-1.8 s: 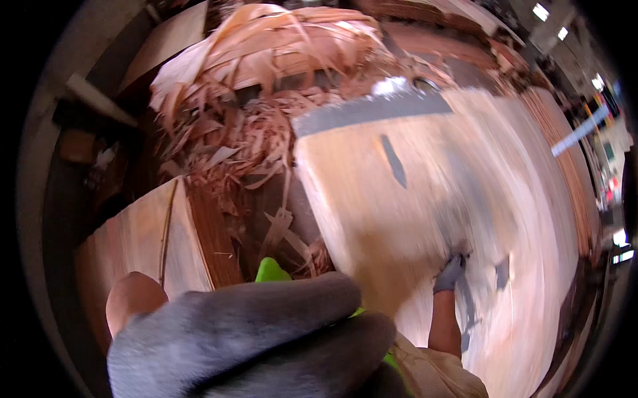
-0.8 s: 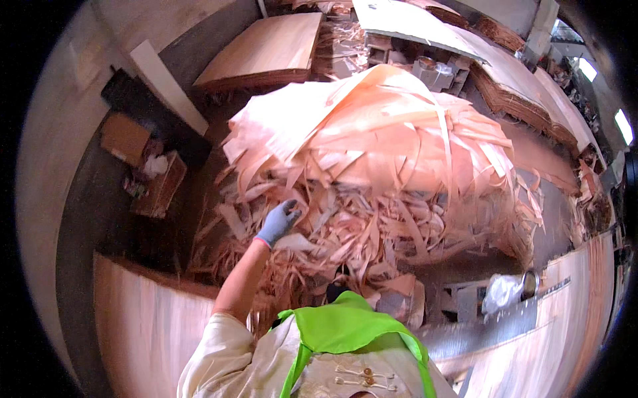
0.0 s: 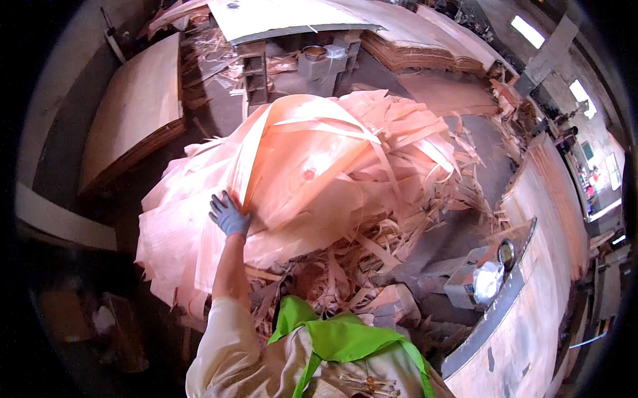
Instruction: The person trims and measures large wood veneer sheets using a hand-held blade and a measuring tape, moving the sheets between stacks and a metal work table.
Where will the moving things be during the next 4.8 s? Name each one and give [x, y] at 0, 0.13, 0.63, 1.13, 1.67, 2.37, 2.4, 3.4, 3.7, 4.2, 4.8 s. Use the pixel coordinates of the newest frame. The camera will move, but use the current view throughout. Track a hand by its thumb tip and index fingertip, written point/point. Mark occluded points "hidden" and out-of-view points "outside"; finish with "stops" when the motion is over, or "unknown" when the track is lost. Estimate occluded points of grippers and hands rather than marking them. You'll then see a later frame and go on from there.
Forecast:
reddish veneer sheet with a knot: [294, 167] [292, 172] [264, 191] [279, 163] [445, 279] outside outside [478, 375] [478, 386] [461, 375] [443, 366]
black hand-held blade: hidden hidden [317, 173] [357, 144] [491, 385] hidden hidden outside outside outside [491, 390]
left hand: [246, 209]/[221, 191] [230, 214]/[221, 199] [181, 267]/[186, 253] [131, 227]/[133, 216] [297, 131]/[305, 119] [520, 349]/[526, 347] [523, 353]/[527, 352] [487, 328]/[486, 327] [505, 345]/[508, 342] [487, 323]/[489, 320] [451, 291]/[449, 290]
right hand: [446, 322]/[440, 325] [425, 299]/[419, 302] [338, 152]/[324, 164] [342, 137]/[344, 144] [495, 373]/[487, 375] unknown

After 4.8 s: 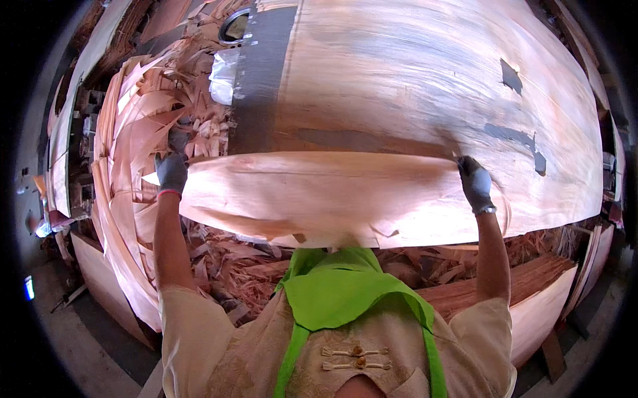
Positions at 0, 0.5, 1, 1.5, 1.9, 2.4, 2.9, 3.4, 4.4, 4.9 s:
reddish veneer sheet with a knot: [319, 194] [299, 171] [319, 163] [333, 166] [377, 38] [421, 98] [395, 150] [392, 150] [405, 174] [395, 175]
black hand-held blade: [460, 161] [433, 133] [434, 125] hidden hidden hidden [529, 218] [537, 206] [292, 104] [397, 125]
left hand: [180, 162]/[183, 161] [174, 137]/[165, 127] [237, 158]/[222, 138] [205, 153]/[201, 146] [120, 114]/[113, 98] [317, 163]/[321, 143] [330, 189]/[331, 183] [321, 202]/[322, 189] [301, 133]/[296, 119] [297, 133]/[289, 113]
right hand: [461, 164]/[460, 162] [433, 135]/[435, 134] [439, 134]/[437, 124] [477, 144]/[475, 134] unknown

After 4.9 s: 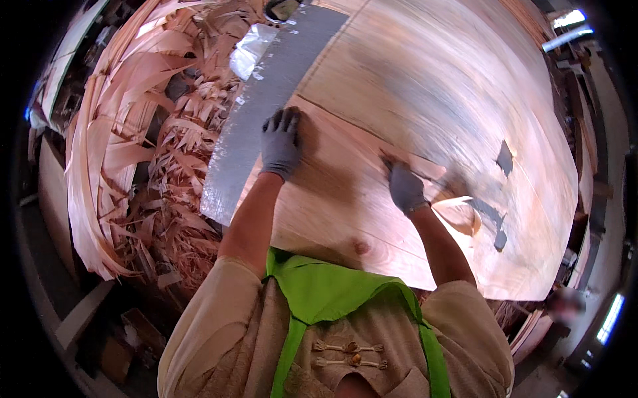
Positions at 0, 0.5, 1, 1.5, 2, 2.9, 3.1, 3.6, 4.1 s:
reddish veneer sheet with a knot: [364, 204] [368, 193] [368, 207] [368, 207] [368, 207] [368, 207] [368, 207] [364, 225] [488, 184]
black hand-held blade: [388, 163] [421, 209] [269, 147] [331, 177] [433, 188] [419, 309] [446, 255] [436, 247] [549, 224]
left hand: [296, 135]/[296, 113] [283, 131]/[283, 115] [272, 172]/[271, 161] [295, 180]/[296, 159] [294, 179]/[297, 160] [291, 176]/[295, 157] [288, 170]/[291, 153] [283, 157]/[294, 152] [273, 159]/[288, 150]
right hand: [393, 171]/[393, 164] [418, 217]/[420, 210] [281, 156]/[285, 153] [343, 185]/[344, 182] [437, 197]/[439, 187] [418, 313]/[423, 308] [444, 262]/[454, 248] [443, 252]/[445, 251] [549, 231]/[547, 231]

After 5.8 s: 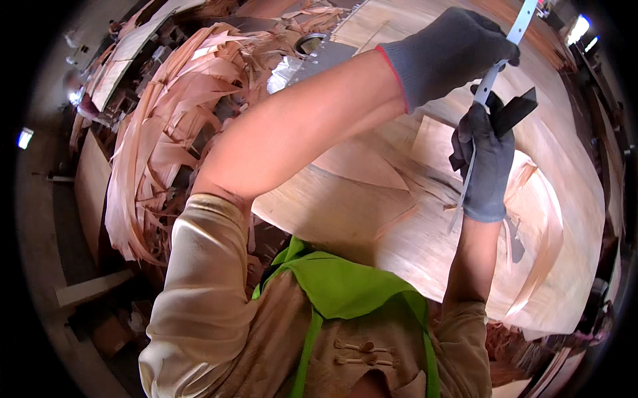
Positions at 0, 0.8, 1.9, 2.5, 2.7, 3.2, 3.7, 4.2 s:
black hand-held blade: [508, 116] [353, 241] [316, 164] [289, 190] [316, 179] [339, 127] [341, 132] [348, 193]
white perforated tape strip: [482, 95] [339, 235] [302, 160] [281, 184] [306, 168] [326, 125] [328, 133] [339, 180]
left hand: [511, 75]/[501, 59] [286, 178]/[278, 166] [284, 163]/[286, 147] [289, 169]/[299, 163] [298, 160]/[306, 156] [317, 119]/[327, 112] [317, 128]/[327, 125] [328, 136]/[339, 135]
right hand: [479, 102]/[468, 93] [337, 241]/[337, 242] [300, 162]/[302, 163] [281, 186]/[282, 190] [303, 179]/[302, 183] [326, 126]/[325, 132] [326, 132]/[324, 138] [337, 187]/[342, 184]

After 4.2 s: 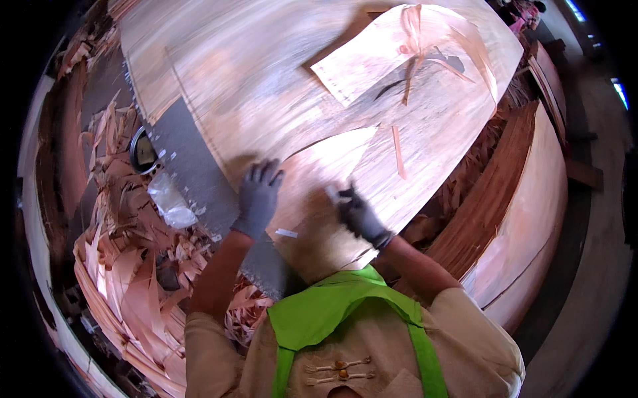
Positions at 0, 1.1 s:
black hand-held blade: [352, 191] [383, 161]
white perforated tape strip: [333, 194] [368, 161]
left hand: [277, 184]/[281, 172] [357, 143]/[373, 141]
right hand: [342, 200]/[337, 193] [369, 162]/[367, 168]

